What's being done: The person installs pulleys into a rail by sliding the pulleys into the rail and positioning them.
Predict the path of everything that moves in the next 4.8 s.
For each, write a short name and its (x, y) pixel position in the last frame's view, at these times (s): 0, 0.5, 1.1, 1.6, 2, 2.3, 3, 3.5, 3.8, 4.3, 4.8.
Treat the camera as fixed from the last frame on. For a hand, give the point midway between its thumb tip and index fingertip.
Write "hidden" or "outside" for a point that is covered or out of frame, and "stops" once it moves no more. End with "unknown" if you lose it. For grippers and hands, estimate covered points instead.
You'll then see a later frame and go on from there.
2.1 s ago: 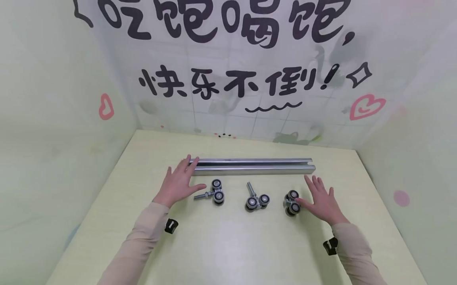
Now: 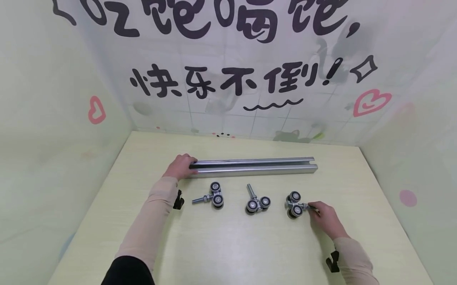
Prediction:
right hand: (304, 207) (305, 207) (303, 203) (293, 198) (292, 196) (292, 197) (292, 196) (292, 196) (291, 195) (291, 195) (298, 188)

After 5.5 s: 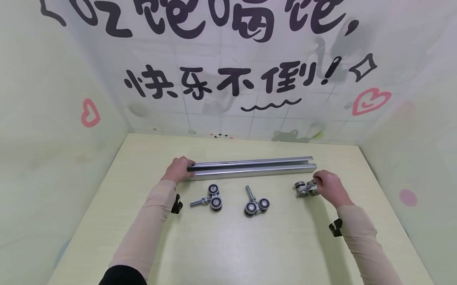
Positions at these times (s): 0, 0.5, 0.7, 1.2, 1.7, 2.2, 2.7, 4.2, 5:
metal four-wheel pulley with bolt: (307, 188) (314, 183) (315, 182) (320, 180) (324, 178) (327, 173) (327, 168) (318, 162) (313, 162)
right hand: (309, 178) (316, 173) (318, 172) (323, 170) (326, 169) (330, 163) (330, 158) (315, 153) (309, 154)

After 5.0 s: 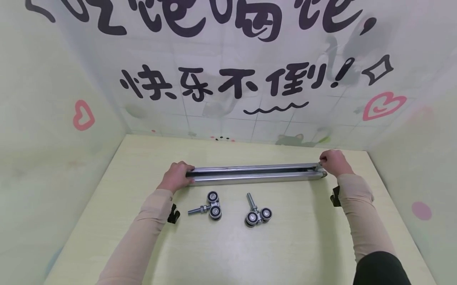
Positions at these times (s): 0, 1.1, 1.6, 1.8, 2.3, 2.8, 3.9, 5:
metal four-wheel pulley with bolt: (319, 169) (307, 169) stops
left hand: (188, 174) (188, 174) (188, 174) (188, 175) (188, 174) (188, 174) (232, 158) (300, 162)
right hand: (315, 161) (303, 162) (302, 163) (304, 162) (307, 169) stops

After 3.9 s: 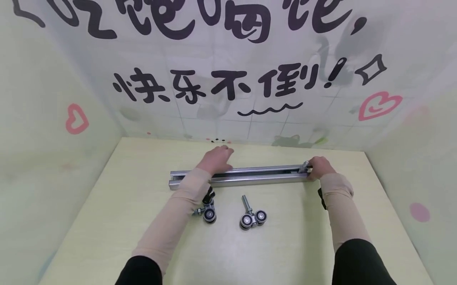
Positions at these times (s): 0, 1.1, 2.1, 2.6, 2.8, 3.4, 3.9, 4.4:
left hand: (226, 160) (295, 164) (299, 167) (298, 168) (298, 168) (294, 168) (287, 167) (281, 168)

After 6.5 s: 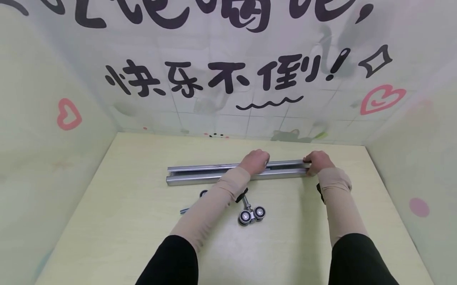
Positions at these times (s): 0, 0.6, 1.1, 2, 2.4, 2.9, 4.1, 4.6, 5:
metal four-wheel pulley with bolt: hidden (257, 167) (253, 167) (245, 167) (244, 167) (244, 167) (234, 169) (224, 169) (217, 170)
left hand: (259, 163) (251, 164) (246, 164) (239, 165) (239, 166) (239, 166) (229, 168) (219, 169) (214, 170)

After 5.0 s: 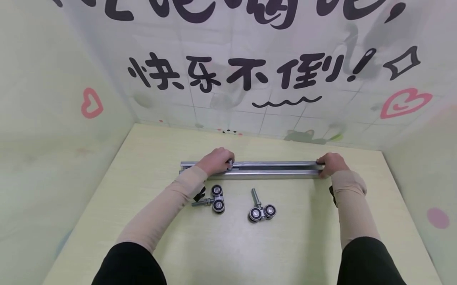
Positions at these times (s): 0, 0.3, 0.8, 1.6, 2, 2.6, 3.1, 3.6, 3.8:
metal four-wheel pulley with bolt: (230, 165) (225, 165) (217, 166) (203, 165) (196, 166) (191, 166) stops
left hand: (226, 165) (222, 166) (213, 166) (200, 166) (192, 165) (187, 164) (186, 167) (186, 172) (186, 173)

